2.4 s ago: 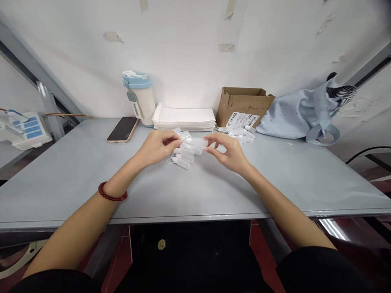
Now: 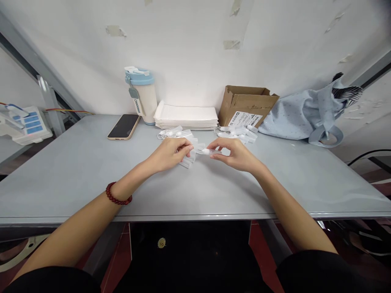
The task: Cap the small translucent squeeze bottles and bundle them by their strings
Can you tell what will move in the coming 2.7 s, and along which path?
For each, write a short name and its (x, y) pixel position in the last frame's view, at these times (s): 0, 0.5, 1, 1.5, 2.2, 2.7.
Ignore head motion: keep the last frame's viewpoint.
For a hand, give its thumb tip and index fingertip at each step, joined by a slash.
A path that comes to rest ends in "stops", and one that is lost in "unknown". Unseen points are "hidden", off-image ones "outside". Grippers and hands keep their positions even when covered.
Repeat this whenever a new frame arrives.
left hand: (193, 147)/(191, 156) (194, 152)/(196, 160) (194, 154)/(195, 162) (194, 156)/(195, 164) (194, 154)/(196, 162) (194, 150)/(194, 154)

